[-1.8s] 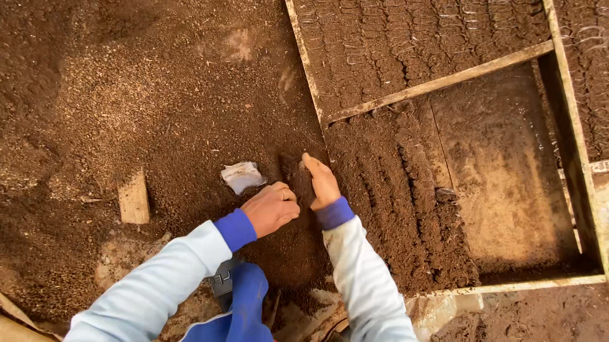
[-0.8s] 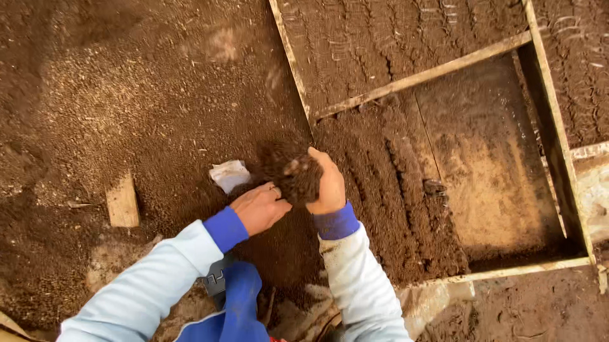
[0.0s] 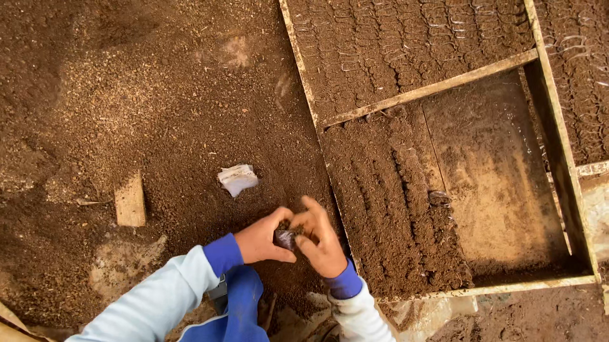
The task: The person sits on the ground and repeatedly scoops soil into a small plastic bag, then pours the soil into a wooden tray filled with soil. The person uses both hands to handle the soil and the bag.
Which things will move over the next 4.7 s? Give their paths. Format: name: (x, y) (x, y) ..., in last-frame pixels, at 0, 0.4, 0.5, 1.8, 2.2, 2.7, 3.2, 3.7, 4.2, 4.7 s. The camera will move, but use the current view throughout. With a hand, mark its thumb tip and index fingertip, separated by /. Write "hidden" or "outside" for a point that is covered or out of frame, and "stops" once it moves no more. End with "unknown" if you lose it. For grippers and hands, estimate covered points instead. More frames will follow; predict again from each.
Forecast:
small clear plastic bag: (285, 238) (281, 229) (283, 229) (438, 188) (438, 188) (438, 188) (438, 188) (438, 188) (438, 188) hidden
small clear plastic bag: hidden hidden hidden (264, 199) (290, 216) (303, 218) (300, 215) (281, 223) (292, 218) (437, 189)
left hand: (298, 255)/(294, 227) (292, 243)/(285, 231) (292, 239)/(283, 235) (255, 189)/(262, 185) (293, 206)/(296, 210) (296, 209)/(299, 206) (290, 208)/(287, 209) (288, 231)/(288, 224) (291, 225)/(295, 198) (243, 182)/(242, 174)
right hand: (302, 237)/(306, 197) (294, 203)/(303, 194) (291, 200)/(290, 196) (277, 150)/(292, 118) (305, 144)/(286, 161) (291, 151)/(298, 158) (311, 202)/(304, 178) (278, 225)/(284, 227) (288, 230)/(295, 194) (440, 185)/(427, 179)

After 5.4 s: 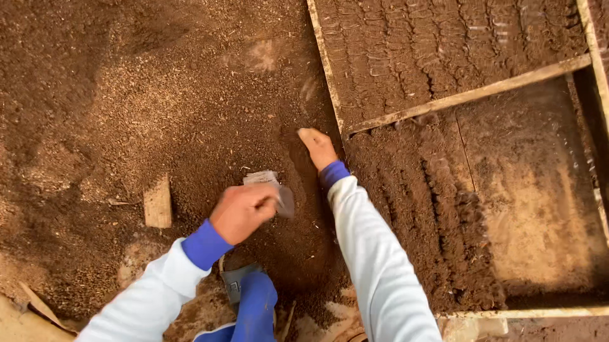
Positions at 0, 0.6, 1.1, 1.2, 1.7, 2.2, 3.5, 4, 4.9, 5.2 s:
small clear plastic bag: (284, 200) hidden hidden hidden (315, 213) (307, 234) (469, 190) stops
small clear plastic bag: hidden hidden hidden hidden hidden (317, 198) (294, 191) (290, 218) hidden hidden
left hand: (273, 199)/(279, 202) (314, 220)/(314, 221) (313, 212)/(315, 210) (318, 216)/(322, 211) (315, 216)/(311, 216) (310, 243)/(310, 218) (309, 252)/(311, 249) (287, 213)/(289, 209) (305, 221)/(306, 220) (321, 222)/(321, 219)
right hand: (301, 133)/(300, 127) (347, 151)/(316, 164) (327, 157)/(312, 152) (310, 150)/(317, 154) (343, 201)/(334, 177) (322, 212)/(327, 205) (294, 206)/(302, 192) (292, 230)/(299, 203) (351, 165)/(325, 169) (333, 171)/(332, 166)

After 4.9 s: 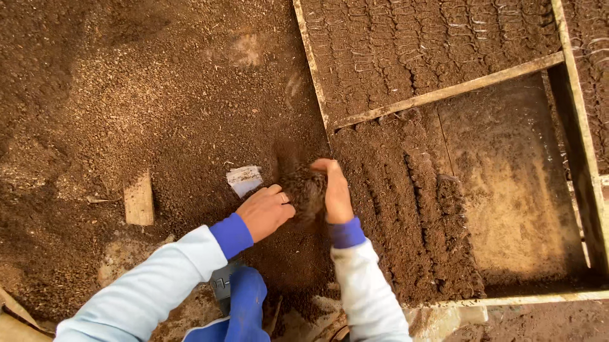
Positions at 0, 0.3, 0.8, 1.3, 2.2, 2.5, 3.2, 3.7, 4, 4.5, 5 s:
small clear plastic bag: hidden hidden hidden (293, 232) (318, 227) (441, 166) hidden hidden hidden hidden hidden
small clear plastic bag: hidden hidden hidden hidden hidden hidden (252, 184) (294, 207) (302, 206) (316, 205) (309, 200)
left hand: (291, 216)/(292, 215) (307, 216)/(307, 213) (296, 219)/(300, 213) (300, 232)/(296, 229) (314, 228)/(318, 214) (251, 186)/(248, 173) (253, 189)/(249, 186) (291, 215)/(290, 215) (301, 211)/(288, 220) (302, 213)/(304, 209) (298, 210)/(297, 208)
right hand: (335, 158)/(310, 163) (318, 164)/(317, 159) (299, 166)/(298, 153) (307, 230)/(303, 199) (323, 230)/(323, 212) (448, 168)/(440, 162) (269, 126)/(272, 116) (292, 155)/(290, 157) (321, 156)/(303, 172) (297, 149)/(305, 152) (320, 169)/(295, 173)

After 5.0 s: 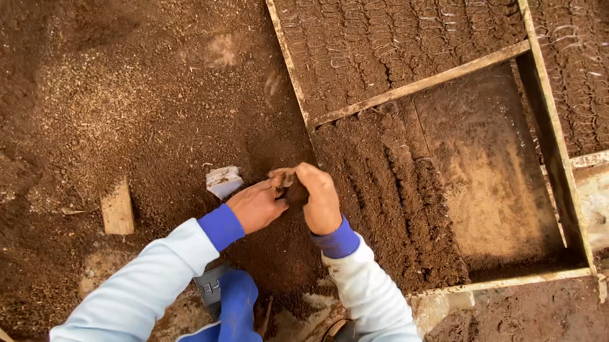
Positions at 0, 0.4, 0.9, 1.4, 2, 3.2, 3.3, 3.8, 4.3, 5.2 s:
small clear plastic bag: (293, 198) (289, 206) (269, 230) (264, 227) (299, 222) (418, 151) stops
small clear plastic bag: hidden hidden hidden hidden hidden (274, 214) (272, 217) (281, 227) (286, 211) (264, 223)
left hand: (283, 208)/(282, 206) (281, 218)/(283, 214) (282, 250)/(279, 232) (283, 230)/(266, 225) (291, 229)/(297, 183) (260, 206)/(269, 207) (264, 216)/(267, 213) (286, 210)/(290, 203) (280, 207)/(282, 206) (272, 236)/(266, 209)
right hand: (301, 166)/(276, 171) (275, 152)/(273, 156) (272, 244)/(287, 207) (275, 223)/(273, 222) (310, 228)/(306, 210) (260, 138)/(255, 142) (284, 141)/(274, 143) (278, 156)/(284, 162) (284, 159)/(264, 160) (268, 182)/(266, 177)

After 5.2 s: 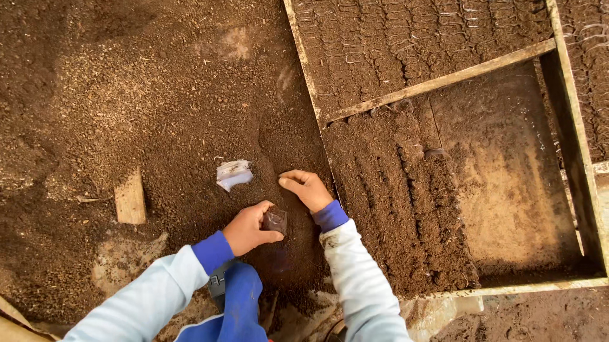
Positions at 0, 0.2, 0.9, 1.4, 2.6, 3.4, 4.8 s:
small clear plastic bag: (275, 221) (273, 220) (431, 163) hidden hidden hidden hidden
small clear plastic bag: hidden hidden hidden (271, 206) (272, 189) (273, 228) (294, 196)
left hand: (282, 235)/(277, 208) (285, 223)/(287, 208) (233, 181)/(228, 178) (261, 193)/(268, 189) (262, 185)/(266, 184) (293, 203)/(298, 206) (292, 204)/(289, 205)
right hand: (281, 181)/(279, 176) (287, 209)/(275, 203) (435, 162)/(428, 153) (266, 133)/(265, 134) (258, 116)/(264, 121) (289, 145)/(288, 151) (318, 190)/(310, 166)

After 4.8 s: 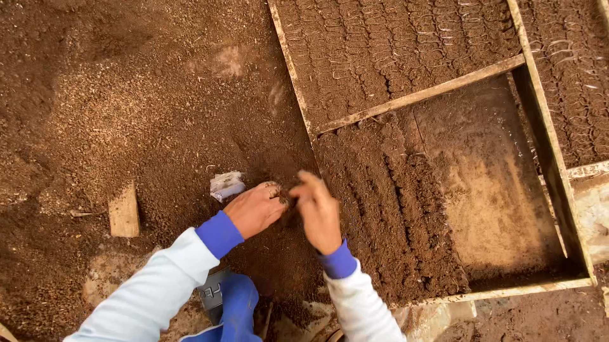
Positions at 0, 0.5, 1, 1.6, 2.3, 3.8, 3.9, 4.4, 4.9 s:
small clear plastic bag: (285, 202) (281, 237) (297, 225) (417, 155) stops
small clear plastic bag: hidden (278, 187) (278, 187) (278, 187) (259, 201) (286, 233) (292, 232) (292, 219) hidden
small clear plastic bag: hidden hidden hidden (328, 226) hidden (310, 195) (305, 198) (270, 192) hidden
left hand: (284, 211)/(281, 212) (289, 247)/(288, 235) (301, 232)/(295, 184) (263, 226)/(272, 201) (265, 215)/(246, 178) (276, 222)/(280, 227) (285, 220)/(286, 228) (287, 213)/(292, 214) (285, 211)/(289, 211)
right hand: (308, 196)/(300, 173) (289, 222)/(290, 220) (296, 235)/(297, 210) (411, 166)/(411, 149) (269, 198)/(270, 201) (329, 204)/(324, 191) (333, 194)/(320, 187) (291, 138)/(290, 134) (283, 146)/(271, 164)

